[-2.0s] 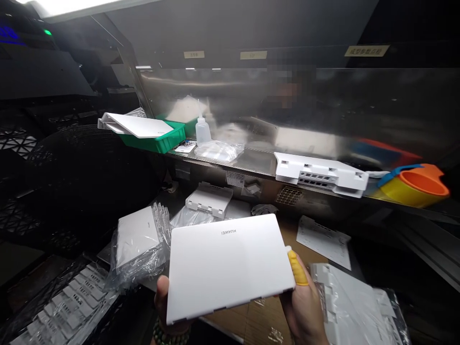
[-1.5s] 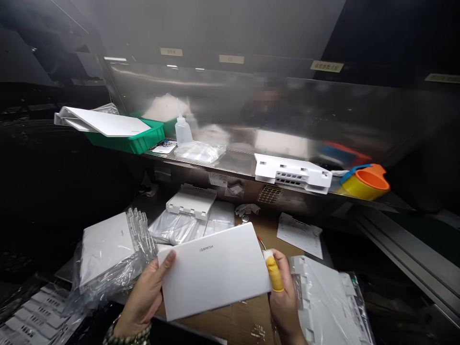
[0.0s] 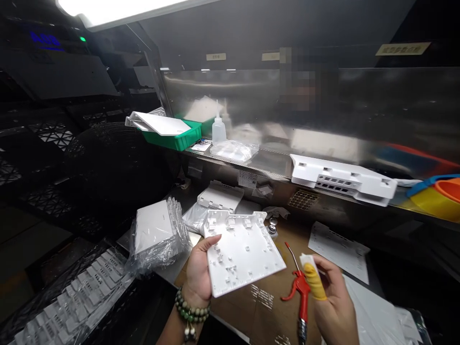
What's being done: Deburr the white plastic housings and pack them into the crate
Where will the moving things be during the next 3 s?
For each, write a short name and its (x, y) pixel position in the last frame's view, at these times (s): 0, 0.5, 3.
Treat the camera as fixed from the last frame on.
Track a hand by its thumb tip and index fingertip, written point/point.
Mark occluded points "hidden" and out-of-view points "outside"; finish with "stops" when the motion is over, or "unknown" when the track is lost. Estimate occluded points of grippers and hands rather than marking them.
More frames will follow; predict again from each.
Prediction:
white plastic housing: (243, 251) (243, 252) (234, 283)
small white deburring pad: (307, 261) hidden (294, 241)
left hand: (223, 237)/(240, 233) (231, 235)/(252, 229) (203, 281)/(199, 248)
right hand: (299, 269)/(301, 257) (235, 304)/(232, 298) (296, 248)/(291, 242)

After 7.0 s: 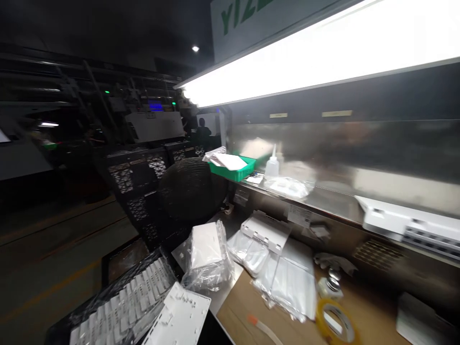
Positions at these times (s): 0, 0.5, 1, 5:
white plastic housing: hidden (269, 327) outside hidden

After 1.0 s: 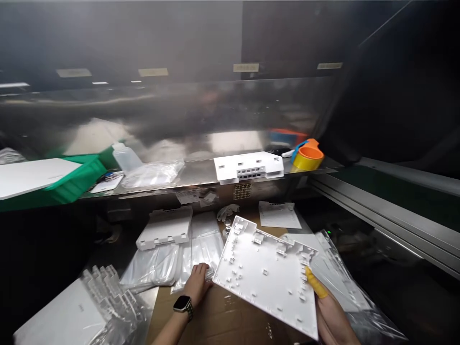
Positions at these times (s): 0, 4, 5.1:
white plastic housing: (267, 273) hidden (323, 266)
white plastic housing: hidden outside (224, 281)
clear plastic bag: (201, 251) hidden (326, 264)
right hand: (305, 270)/(294, 261) outside (290, 270)/(282, 253)

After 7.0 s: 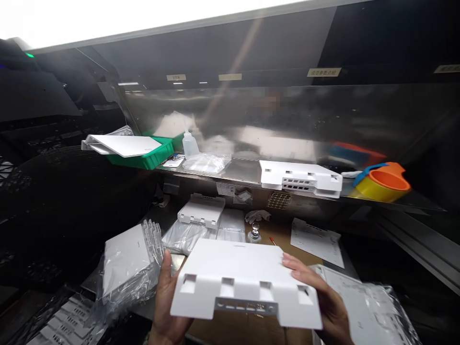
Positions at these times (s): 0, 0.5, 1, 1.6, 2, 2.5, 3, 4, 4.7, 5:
white plastic housing: (243, 278) (219, 270) (199, 264) (210, 270) (210, 275) (211, 277) (224, 287) (230, 296) (242, 288) (233, 284)
small white deburring pad: hidden hidden (250, 253) (212, 289) (249, 264) (239, 271) (283, 260) (303, 274) (304, 274) (295, 280)
right hand: (300, 295)/(291, 278) (254, 253)/(257, 254) (252, 262)/(250, 250) (221, 292)/(213, 280) (256, 272)/(254, 255) (253, 278)/(248, 268) (279, 268)/(278, 256) (310, 275)/(294, 267) (306, 271)/(297, 272) (296, 278)/(286, 274)

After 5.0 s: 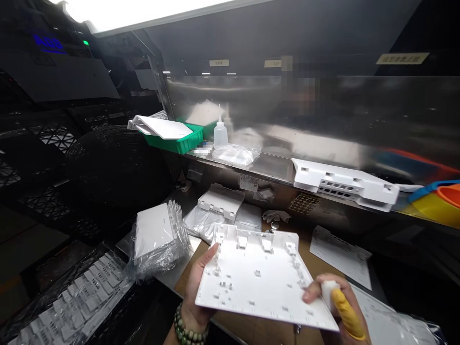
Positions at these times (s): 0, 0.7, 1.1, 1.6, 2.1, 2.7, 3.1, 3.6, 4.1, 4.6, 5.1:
white plastic housing: (260, 276) (245, 261) (240, 259) (222, 263) (226, 275) (229, 283) (237, 290) (220, 297) (255, 302) (319, 314) (313, 310)
small white deburring pad: (329, 289) (277, 295) (246, 298) (294, 276) (296, 243) (276, 246) (254, 259) (274, 256) (272, 259) hidden hidden
left hand: (219, 242)/(244, 238) (225, 238)/(253, 236) (206, 236)/(234, 230) (183, 236)/(206, 225) (191, 261)/(203, 244) (213, 267)/(212, 243) (235, 278)/(234, 255) (199, 282)/(199, 264) (224, 259)/(230, 266) (244, 252)/(243, 246) (240, 237)/(240, 235)
right hand: (331, 287)/(317, 281) (231, 317)/(224, 308) (261, 305)/(252, 294) (305, 289)/(293, 278) (308, 256)/(301, 245) (287, 262)/(277, 248) (257, 266)/(255, 261) (274, 257)/(274, 252) (296, 304)/(286, 295) outside/(348, 328) (357, 337)/(332, 321)

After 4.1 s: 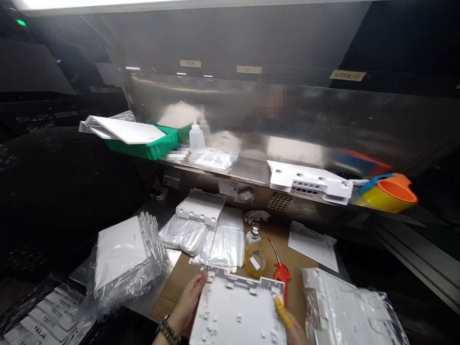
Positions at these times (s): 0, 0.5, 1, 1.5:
white plastic housing: (241, 311) (300, 309) (295, 305) (257, 279)
left hand: (207, 271)/(213, 278) (227, 258)/(226, 252) (223, 243)/(223, 241) (225, 241)/(224, 239)
right hand: (279, 304)/(270, 296) (347, 330)/(324, 316) (332, 324)/(311, 312) (275, 293)/(276, 285)

